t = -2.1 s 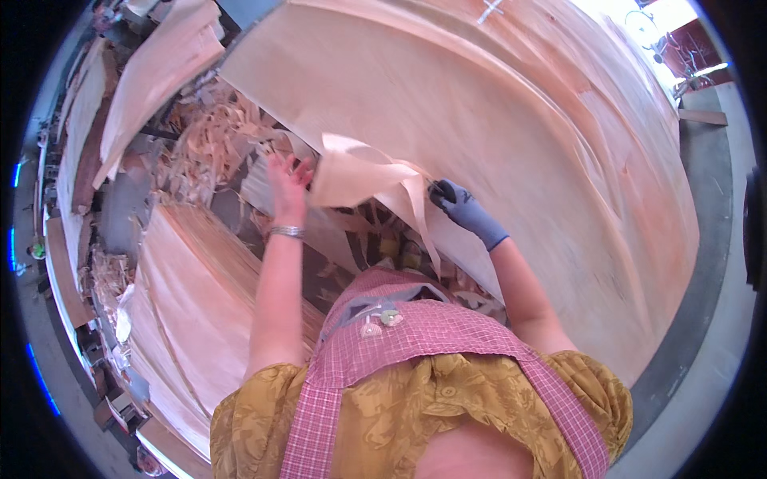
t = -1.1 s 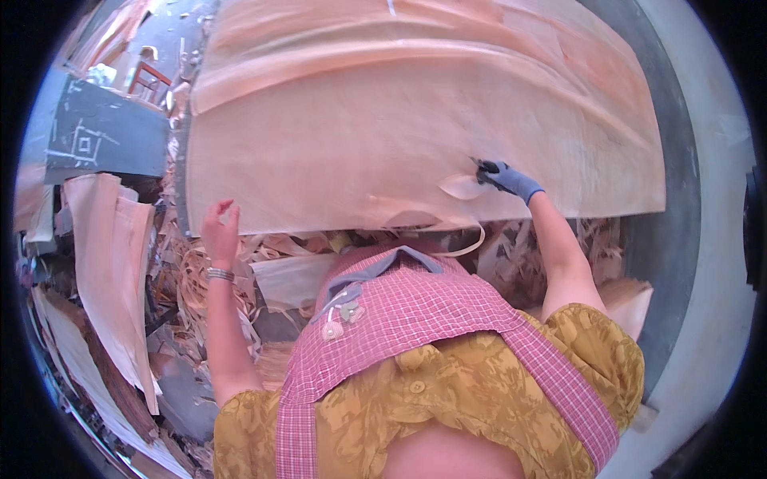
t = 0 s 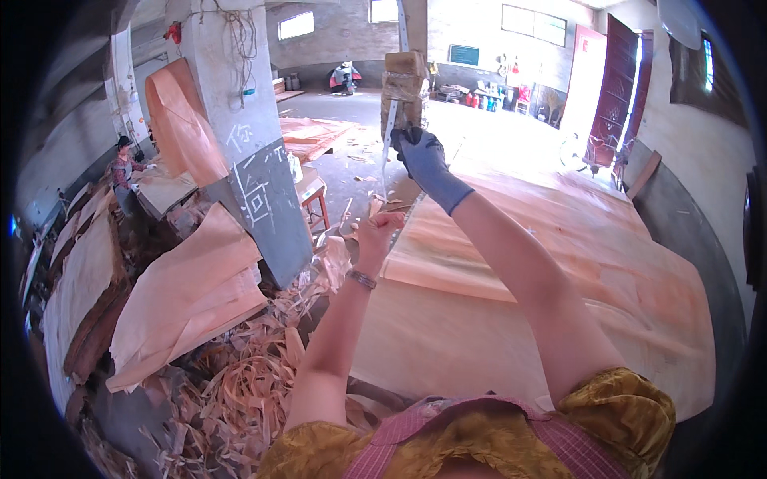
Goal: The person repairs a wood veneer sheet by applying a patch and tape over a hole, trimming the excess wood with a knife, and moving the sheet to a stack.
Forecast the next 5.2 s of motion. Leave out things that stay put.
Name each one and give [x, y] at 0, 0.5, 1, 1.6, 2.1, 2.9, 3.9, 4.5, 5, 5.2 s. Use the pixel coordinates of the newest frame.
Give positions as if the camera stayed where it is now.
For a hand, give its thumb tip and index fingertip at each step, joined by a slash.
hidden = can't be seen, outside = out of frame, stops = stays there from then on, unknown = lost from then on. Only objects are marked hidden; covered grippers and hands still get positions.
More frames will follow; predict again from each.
utility knife: [409, 138] [394, 147] [440, 247] [461, 241] [544, 347] [534, 429] [561, 419] [601, 388] [610, 427] [657, 401]
large veneer sheet: [545, 263] [545, 263] [545, 263] [545, 263] [545, 263] [545, 263] [545, 263] [612, 315] [621, 321] [635, 316]
white tape strip: [387, 144] [376, 126] [394, 180] [443, 196] [529, 387] [527, 416] [532, 400] [546, 411] [535, 427] [548, 440]
brown wrapped tape dispenser: [404, 96] [387, 100] [403, 106] [428, 118] hidden hidden hidden hidden hidden hidden
left hand: [400, 218]/[403, 218] [356, 144]/[368, 156] [395, 178]/[396, 180] [449, 212]/[449, 222] [517, 305]/[514, 319] [529, 391]/[524, 388] [551, 426]/[565, 410] [589, 363]/[593, 344] [576, 395]/[580, 370] [575, 393]/[575, 369]
right hand: [391, 136]/[399, 140] [372, 145]/[374, 149] [431, 233]/[426, 230] [448, 232]/[447, 231] [530, 352]/[531, 329] [528, 429]/[525, 429] [561, 423]/[564, 420] [598, 389]/[603, 382] [606, 431]/[614, 420] [657, 401]/[664, 394]

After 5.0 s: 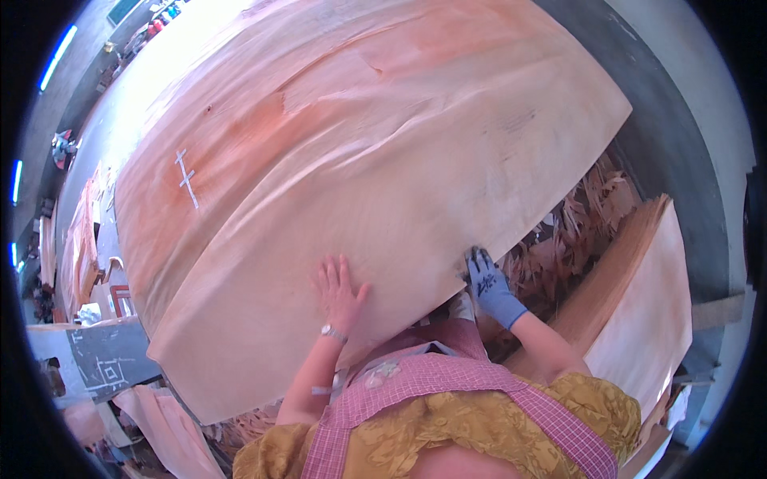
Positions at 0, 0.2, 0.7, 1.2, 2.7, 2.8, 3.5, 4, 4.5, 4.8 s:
utility knife: [469, 266] [532, 176] [574, 168] [562, 144] [469, 119] [474, 118] [517, 110] [496, 79] [482, 91] [482, 94]
large veneer sheet: [354, 138] [395, 101] [385, 75] [384, 77] [392, 96] [395, 98] [413, 85] [409, 99] stops
white tape strip: [324, 390] [346, 401] [384, 380] [419, 358] [459, 143] [467, 134] [500, 104] [482, 77] [476, 95] [475, 96]
right hand: [466, 275]/[469, 251] [532, 177]/[538, 160] [573, 166]/[576, 154] [560, 140]/[563, 127] [465, 131]/[456, 137] [471, 127]/[462, 134] [515, 117]/[510, 115] [486, 80]/[483, 86] [469, 88]/[467, 96] [470, 92]/[469, 100]

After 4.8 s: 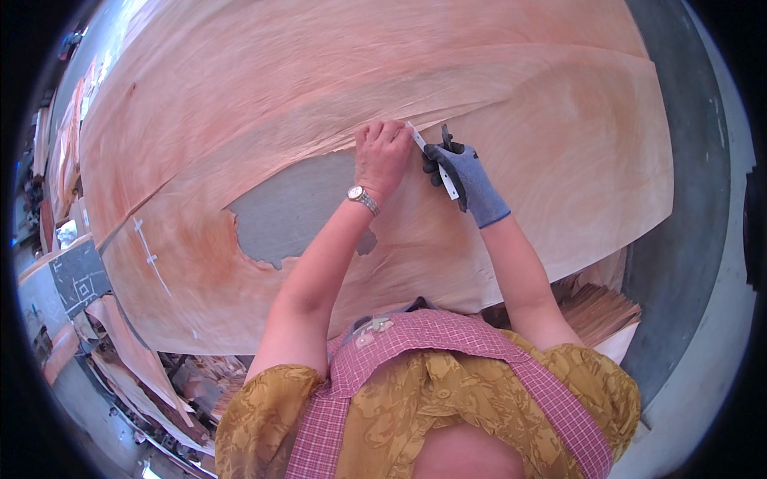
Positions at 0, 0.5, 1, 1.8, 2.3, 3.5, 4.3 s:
utility knife: [451, 152] [472, 195] [493, 172] [477, 122] [488, 101] [361, 294] [272, 134]
white tape strip: [433, 159] [441, 169] [456, 150] [452, 104] stops
left hand: [410, 142]/[412, 129] [415, 161]/[418, 134] [414, 160]/[418, 134] [460, 160]/[463, 120] [462, 158]/[463, 121] [327, 321]/[294, 312] [328, 390]/[318, 385]
right hand: [431, 145]/[426, 153] [452, 171]/[446, 181] [487, 170]/[492, 167] [480, 124]/[485, 125] [483, 105]/[505, 109] [357, 298]/[354, 285] [278, 146]/[277, 135]

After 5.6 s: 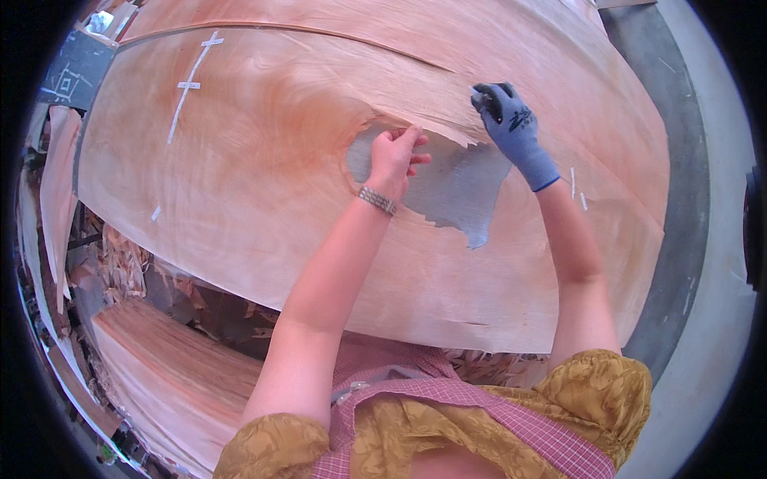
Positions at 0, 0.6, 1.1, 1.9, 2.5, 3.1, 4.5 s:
utility knife: [489, 104] [346, 86] [171, 207] [169, 202] [168, 198] hidden [359, 386]
wide veneer piece with pointed end: [198, 273] [198, 273] [198, 273] [208, 267] [166, 324] [227, 327] [210, 395]
long thin veneer strips: hidden hidden [141, 272] [141, 272] [138, 293] [184, 288] [214, 316]
left hand: [419, 127]/[412, 132] [296, 207]/[275, 178] [265, 300]/[250, 294] [247, 248]/[240, 249] [213, 300]/[204, 302] [241, 327]/[237, 334] [171, 328]/[171, 328]
right hand: [474, 105]/[473, 89] [344, 91]/[342, 77] [174, 204]/[155, 198] [156, 221]/[154, 203] [164, 194]/[157, 190] [256, 299]/[258, 289] [358, 394]/[359, 375]

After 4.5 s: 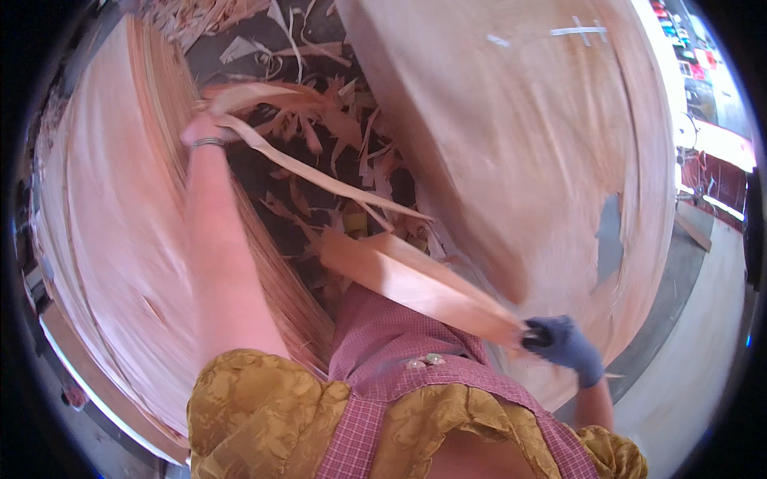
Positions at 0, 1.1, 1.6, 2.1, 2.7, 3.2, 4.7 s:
utility knife: [533, 334] hidden hidden hidden [590, 358] [550, 366] [563, 369]
wide veneer piece with pointed end: [419, 285] [582, 308] [602, 271] [598, 237] [618, 253] [603, 250] [591, 237]
long thin veneer strips: [276, 150] [310, 73] [473, 168] [333, 94] hidden hidden hidden
left hand: [205, 119]/[201, 119] outside [538, 216]/[561, 183] [301, 17]/[272, 12] [590, 216]/[611, 198] [600, 204]/[608, 199] [588, 213]/[595, 213]
right hand: [533, 341]/[535, 325] [629, 345]/[637, 337] [637, 345]/[645, 337] [627, 330]/[631, 324] [589, 351]/[596, 354] [546, 355]/[547, 360] [563, 363]/[570, 358]

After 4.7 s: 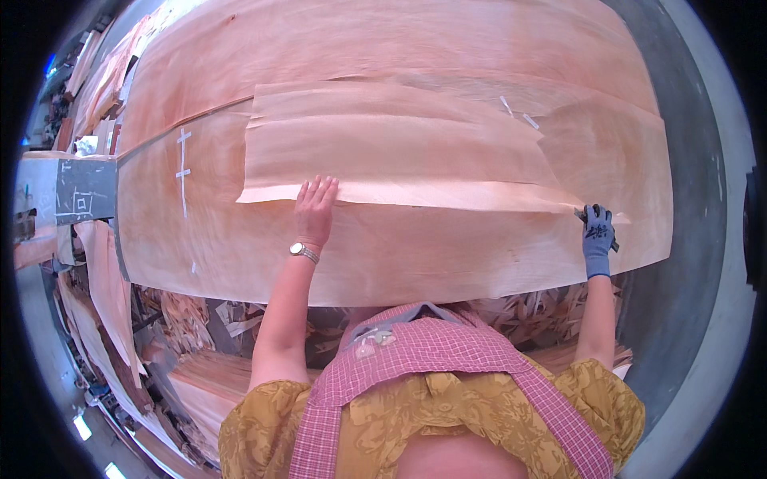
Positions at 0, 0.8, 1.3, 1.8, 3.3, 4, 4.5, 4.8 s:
utility knife: [594, 225] [493, 207] [311, 160] [272, 154] [568, 211] [274, 135] [343, 108] [474, 133]
wide veneer piece with pointed end: [401, 150] [388, 155] [361, 153] [355, 155] [396, 169] stops
left hand: [326, 195]/[335, 180] [380, 197]/[365, 165] [271, 172]/[258, 159] [262, 160]/[258, 147] [300, 172]/[273, 154] [289, 152]/[257, 129] [288, 153]/[285, 121] [283, 152]/[282, 124]
right hand: [588, 220]/[588, 207] [483, 209]/[491, 175] [311, 168]/[317, 160] [281, 163]/[284, 153] [562, 214]/[562, 209] [279, 143]/[274, 137] [350, 109]/[355, 105] [478, 136]/[479, 130]

